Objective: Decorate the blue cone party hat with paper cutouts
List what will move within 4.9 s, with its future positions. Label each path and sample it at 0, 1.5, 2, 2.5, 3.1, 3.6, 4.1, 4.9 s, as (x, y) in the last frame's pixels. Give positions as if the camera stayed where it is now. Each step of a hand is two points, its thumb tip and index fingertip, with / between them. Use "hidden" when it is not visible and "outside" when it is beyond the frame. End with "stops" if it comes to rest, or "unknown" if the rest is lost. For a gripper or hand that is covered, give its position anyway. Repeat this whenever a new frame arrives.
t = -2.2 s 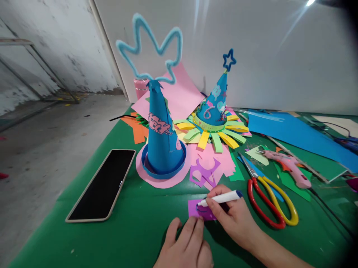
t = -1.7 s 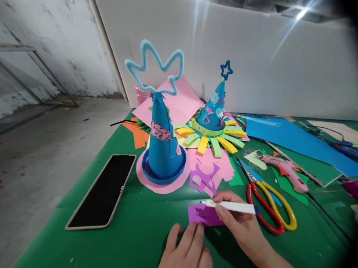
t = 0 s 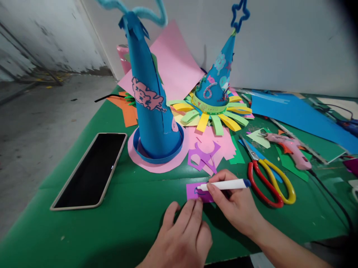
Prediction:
white marker with blue end: (224, 185) (224, 185) (225, 185) (227, 185) (229, 185) (231, 185) (232, 185) (239, 178)
right hand: (208, 185)/(210, 189) (210, 185)/(213, 190) (211, 185)/(214, 190) (212, 185)/(214, 190) (213, 186)/(216, 191) (216, 186)/(220, 192) (216, 185)/(221, 192) (226, 179)/(228, 182)

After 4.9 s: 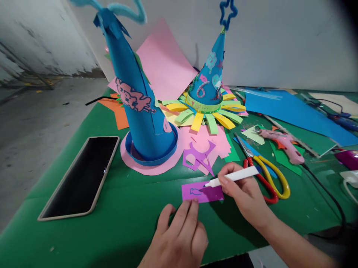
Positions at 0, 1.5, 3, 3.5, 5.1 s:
white marker with blue end: (232, 176) (230, 187) (230, 186) (235, 181) (224, 187)
left hand: (201, 231)/(199, 226) (203, 230)/(200, 229) (203, 229)/(200, 227) (202, 230)/(199, 228) (197, 224)/(197, 229)
right hand: (220, 178)/(222, 182) (215, 189)/(218, 193) (215, 186)/(219, 192) (221, 182)/(224, 186) (212, 187)/(211, 191)

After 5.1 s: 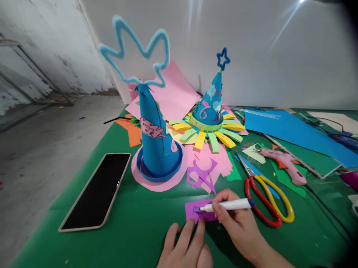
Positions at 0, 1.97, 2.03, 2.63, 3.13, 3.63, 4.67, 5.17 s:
white marker with blue end: (227, 205) (226, 209) (227, 209) (227, 208) (226, 208) (226, 208) (236, 201) (228, 203)
right hand: (215, 204)/(214, 209) (214, 205)/(212, 212) (214, 205)/(213, 212) (213, 205)/(213, 212) (212, 207)/(212, 212) (212, 206)/(213, 212) (223, 200)/(220, 197) (216, 205)/(215, 206)

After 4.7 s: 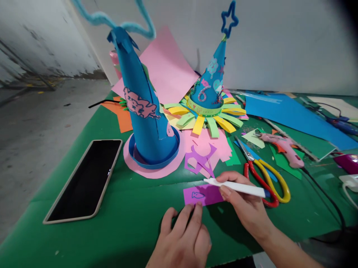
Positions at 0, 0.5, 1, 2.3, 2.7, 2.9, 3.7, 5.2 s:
white marker with blue end: (237, 187) (228, 189) (228, 189) (240, 188) (249, 193) (247, 189) (226, 155) (233, 190)
left hand: (205, 231)/(203, 231) (202, 229)/(200, 231) (201, 228)/(200, 231) (203, 229)/(201, 233) (201, 231)/(202, 236) (197, 231)/(200, 237) (205, 235)/(199, 235) (209, 237)/(204, 233)
right hand: (223, 186)/(220, 183) (216, 191)/(214, 192) (215, 189)/(216, 193) (226, 189)/(225, 188) (236, 191)/(234, 185) (242, 190)/(233, 178) (223, 168)/(216, 154) (224, 190)/(214, 181)

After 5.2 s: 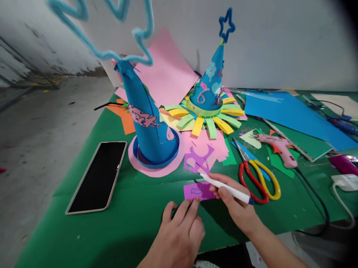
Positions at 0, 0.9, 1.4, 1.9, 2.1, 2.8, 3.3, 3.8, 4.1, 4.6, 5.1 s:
white marker with blue end: (226, 188) (222, 188) (221, 188) (221, 187) (222, 187) (253, 182) (255, 191) (252, 200) (252, 201) (256, 200) (248, 209)
clear marker cap: hidden hidden hidden hidden hidden hidden hidden hidden hidden (220, 243) (197, 217)
left hand: (204, 228)/(200, 224) (203, 229)/(201, 225) (204, 229)/(201, 223) (202, 229)/(200, 223) (202, 229)/(200, 224) (202, 229)/(200, 224) (202, 230)/(200, 228) (200, 233)/(200, 227) (201, 233)/(199, 227) (213, 236)/(215, 226) (193, 223)/(200, 209)
right hand: (218, 189)/(210, 180) (211, 189)/(210, 192) (210, 189)/(209, 192) (210, 188)/(209, 192) (209, 188)/(209, 191) (242, 174)/(235, 169) (243, 185)/(235, 173) (236, 193)/(229, 179) (236, 196)/(229, 183) (244, 194)/(233, 182) (240, 206)/(235, 205)

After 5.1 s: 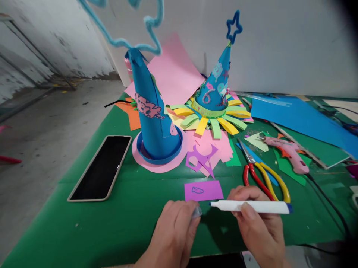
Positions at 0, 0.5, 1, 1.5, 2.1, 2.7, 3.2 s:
white marker with blue end: (251, 207) (240, 213) (248, 221) (257, 230) (227, 159) (222, 153) (222, 153)
purple paper rectangle with fish drawing: (204, 191) (204, 191) (204, 191) (204, 191) (204, 191) (202, 192) (211, 183)
clear marker cap: (196, 213) (200, 220) (209, 229) (224, 242) (215, 146) (215, 142) (215, 142)
right hand: (243, 205)/(238, 204) (227, 211)/(225, 216) unknown

